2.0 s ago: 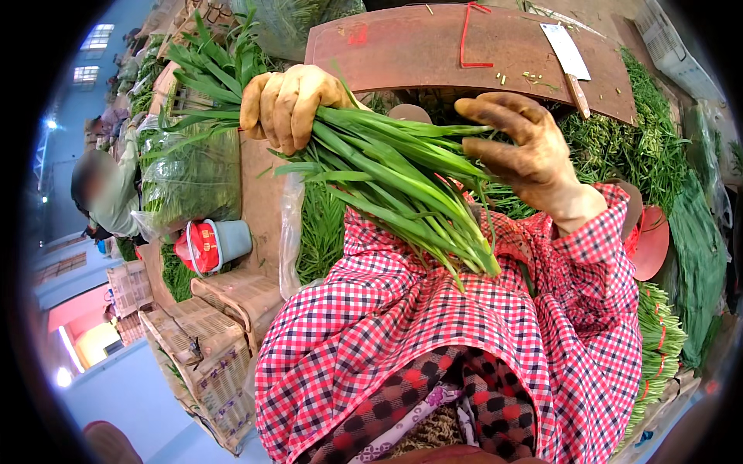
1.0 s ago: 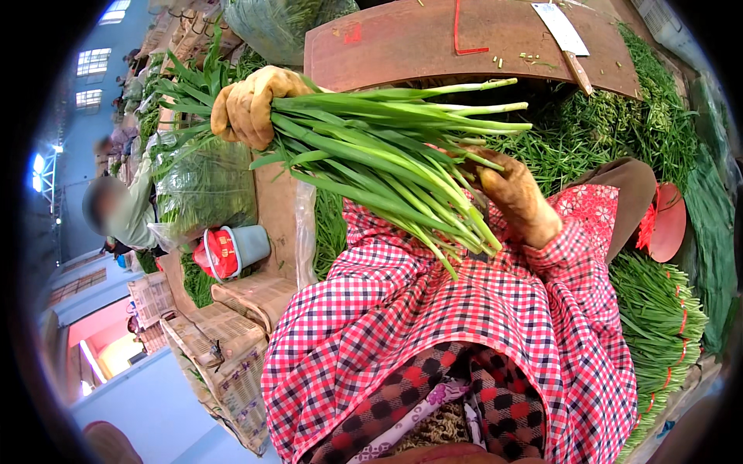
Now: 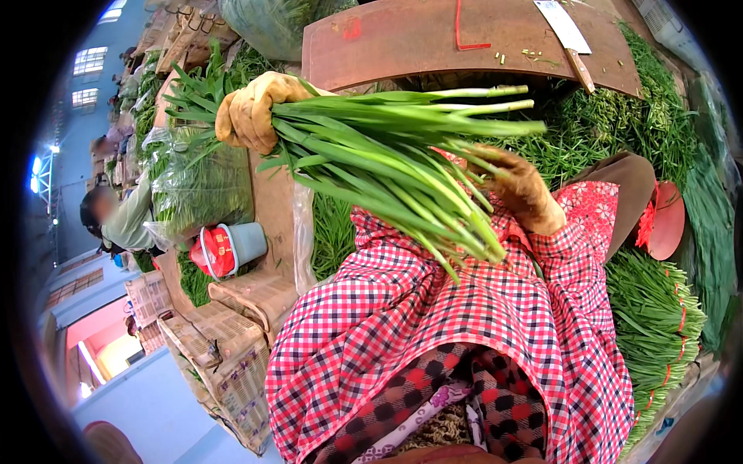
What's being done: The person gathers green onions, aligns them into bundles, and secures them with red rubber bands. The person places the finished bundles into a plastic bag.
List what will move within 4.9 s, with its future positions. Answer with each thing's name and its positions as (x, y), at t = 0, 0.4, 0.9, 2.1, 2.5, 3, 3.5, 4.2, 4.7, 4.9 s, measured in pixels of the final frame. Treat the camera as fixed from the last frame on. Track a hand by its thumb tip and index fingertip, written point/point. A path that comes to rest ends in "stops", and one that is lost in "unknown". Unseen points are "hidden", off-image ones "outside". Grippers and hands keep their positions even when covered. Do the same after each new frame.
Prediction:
bunch of green onions: (366, 142) (375, 138) (362, 139) (391, 43) (410, 19) (428, 6) (403, 32) (379, 106) (354, 148) (361, 143)
left hand: (240, 123)/(246, 120) (242, 121)/(247, 119) (231, 110)/(233, 106) outside outside outside outside (270, 6)/outside (248, 100)/(256, 76) (257, 104)/(263, 84)
right hand: (498, 172)/(477, 148) (497, 162)/(492, 153) (463, 162)/(442, 143) (515, 116)/(520, 105) (575, 89)/(593, 58) (610, 112)/(609, 108) outside (463, 48)/(428, 87) (422, 206)/(410, 157) (406, 214)/(409, 165)

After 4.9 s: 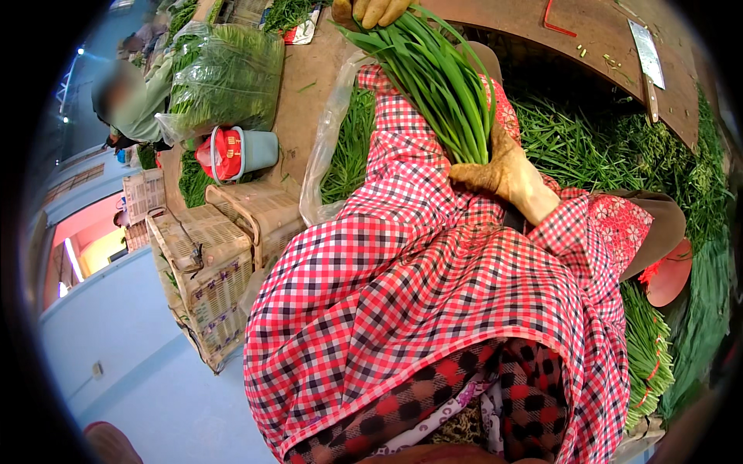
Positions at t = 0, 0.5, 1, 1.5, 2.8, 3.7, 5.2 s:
bunch of green onions: (430, 75) (442, 48) (517, 26) hidden outside outside outside
left hand: outside outside outside outside (555, 25)/(536, 16) (540, 3)/outside (526, 4)/outside
right hand: (451, 166)/(465, 116) (478, 152)/(477, 123) (592, 171)/(591, 162) unknown

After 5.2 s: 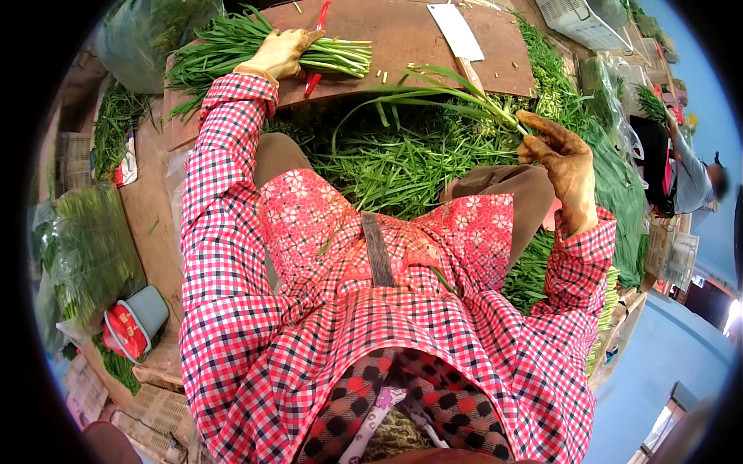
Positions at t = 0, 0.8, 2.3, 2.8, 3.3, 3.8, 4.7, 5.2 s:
bunch of green onions: (265, 52) (261, 57) (248, 41) (245, 40) (248, 38) (224, 44) (213, 74) (230, 66)
single green onion stalk: (447, 99) (434, 128) hidden hidden hidden hidden hidden hidden
left hand: (298, 67)/(321, 31) (407, 131)/(416, 127) (296, 82)/(327, 14) (298, 71)/(328, 13) (299, 84)/(332, 14) (311, 60)/(323, 12) (313, 76)/(309, 28) (320, 68)/(308, 29)
right hand: (530, 139)/(525, 118) (469, 154)/(465, 143) (379, 25)/(365, 21) (422, 33)/(418, 12) (363, 87)/(364, 86) (349, 37)/(359, 26) (319, 35)/(328, 35) (421, 29)/(422, 19)

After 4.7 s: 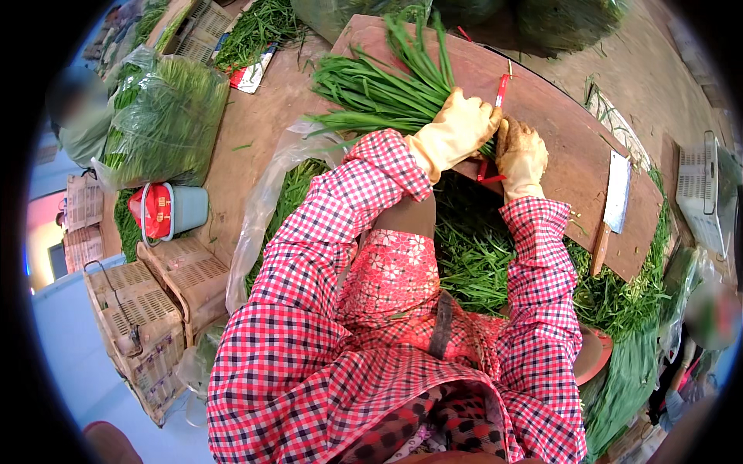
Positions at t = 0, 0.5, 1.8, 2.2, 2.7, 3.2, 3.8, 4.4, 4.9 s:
bunch of green onions: (412, 99) (432, 105) (280, 189) stops
large clear plastic bag of green onions: (288, 197) (288, 197) (288, 197) (288, 268) (285, 254) (262, 265) (288, 255) (299, 256) (312, 255)
left hand: (474, 150)/(496, 107) (484, 148)/(494, 107) (320, 275)/(316, 271) (349, 304)/(344, 308) (245, 243)/(257, 234) (226, 260)/(239, 239) (295, 278)/(286, 273) (316, 290)/(299, 282) (316, 294)/(294, 280)
right hand: (503, 122)/(507, 125) (578, 172)/(583, 163) (353, 227)/(347, 213) (396, 268)/(389, 261) (327, 205)/(332, 202) (279, 183)/(287, 193) (283, 178)/(285, 182) (289, 178)/(291, 181) (297, 172)/(299, 175)

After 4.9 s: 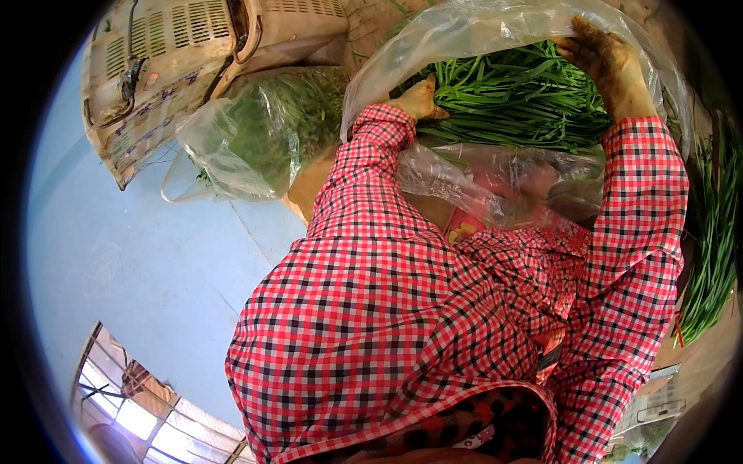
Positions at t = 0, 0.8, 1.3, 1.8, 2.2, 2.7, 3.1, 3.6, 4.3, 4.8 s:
bunch of green onions: (505, 99) (506, 99) (532, 101) (554, 119) (572, 134) (557, 136) (556, 141) (564, 138) (641, 267) (640, 298)
large clear plastic bag of green onions: (513, 104) (516, 102) (523, 97) (522, 88) stops
left hand: (446, 116)/(432, 80) (448, 123)/(432, 100) (471, 104)/(460, 82) (498, 111)/(496, 107) (536, 167)/(527, 153) (516, 131)/(499, 129) (516, 192)/(515, 182) (510, 153)/(502, 104) (498, 121)/(496, 85) (538, 183)/(551, 172)
right hand: (587, 22)/(574, 21) (533, 102)/(520, 106) (498, 112)/(478, 129) (533, 115)/(493, 103) (560, 148)/(530, 132) (550, 154)/(542, 139) (544, 173)/(533, 154) (559, 167)/(553, 163) (593, 376)/(603, 353) (584, 398)/(602, 375)

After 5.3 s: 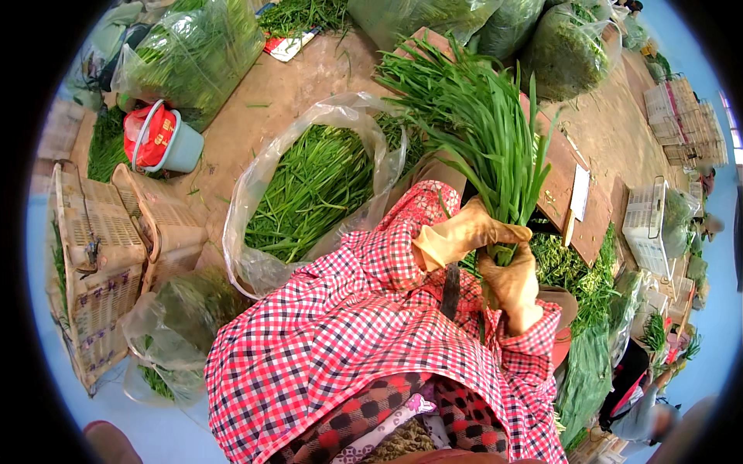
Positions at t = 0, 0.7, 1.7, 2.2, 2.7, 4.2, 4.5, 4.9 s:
bunch of green onions: (499, 151) (554, 147) (531, 166) (647, 193) (652, 163) (657, 175) (650, 174) (640, 169)
left hand: (520, 243)/(528, 222) (516, 237)/(513, 202) (511, 229)/(516, 207) (600, 245)/(618, 221) (610, 184)/(617, 174) (639, 207)/(650, 181) (634, 197)/(649, 172) (615, 180)/(630, 169)
right hand: (482, 253)/(497, 232) (550, 163)/(552, 143) (528, 290)/(542, 263) (644, 192)/(640, 181) (639, 177)/(644, 162) (649, 171)/(650, 165) (643, 174)/(652, 160) (645, 176)/(645, 149)

